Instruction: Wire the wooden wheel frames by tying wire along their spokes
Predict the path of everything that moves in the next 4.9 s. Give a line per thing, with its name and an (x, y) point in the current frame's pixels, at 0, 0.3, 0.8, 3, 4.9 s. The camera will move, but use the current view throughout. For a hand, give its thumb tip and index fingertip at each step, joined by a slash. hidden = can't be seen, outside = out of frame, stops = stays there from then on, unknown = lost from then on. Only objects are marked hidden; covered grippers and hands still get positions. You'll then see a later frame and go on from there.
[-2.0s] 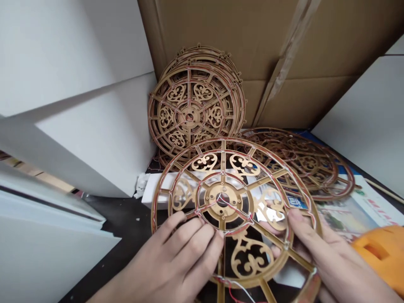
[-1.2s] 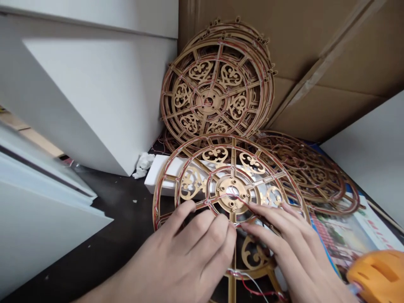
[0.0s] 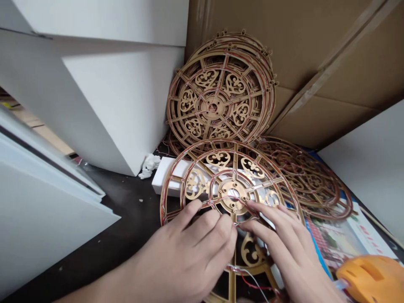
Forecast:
ornate golden wheel frame with red and white wires: (234, 194) (232, 196) (233, 196) (253, 200) (233, 212)
left hand: (222, 256)/(233, 229) (222, 256)/(235, 231) (223, 259)/(233, 232) (177, 249)/(226, 219) (209, 238)/(210, 242)
right hand: (251, 265)/(242, 224) (252, 261)/(241, 222) (248, 276)/(240, 221) unknown

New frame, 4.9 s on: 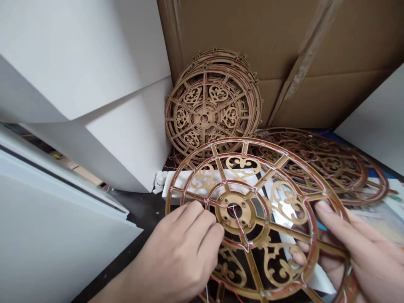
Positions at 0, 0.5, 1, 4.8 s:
ornate golden wheel frame with red and white wires: (234, 211) (231, 212) (234, 212) (254, 223)
left hand: (214, 238)/(217, 242) (214, 233)/(211, 242) (214, 242)/(213, 241) (222, 275)/(244, 262)

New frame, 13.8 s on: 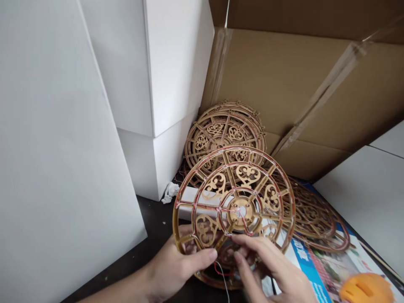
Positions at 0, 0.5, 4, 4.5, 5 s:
ornate golden wheel frame with red and white wires: (241, 212) (241, 214) (249, 232) (253, 253) (252, 259)
left hand: (224, 255)/(230, 232) (225, 256)/(230, 231) (223, 270)/(234, 247) (219, 283)/(240, 267) (221, 285)/(240, 279)

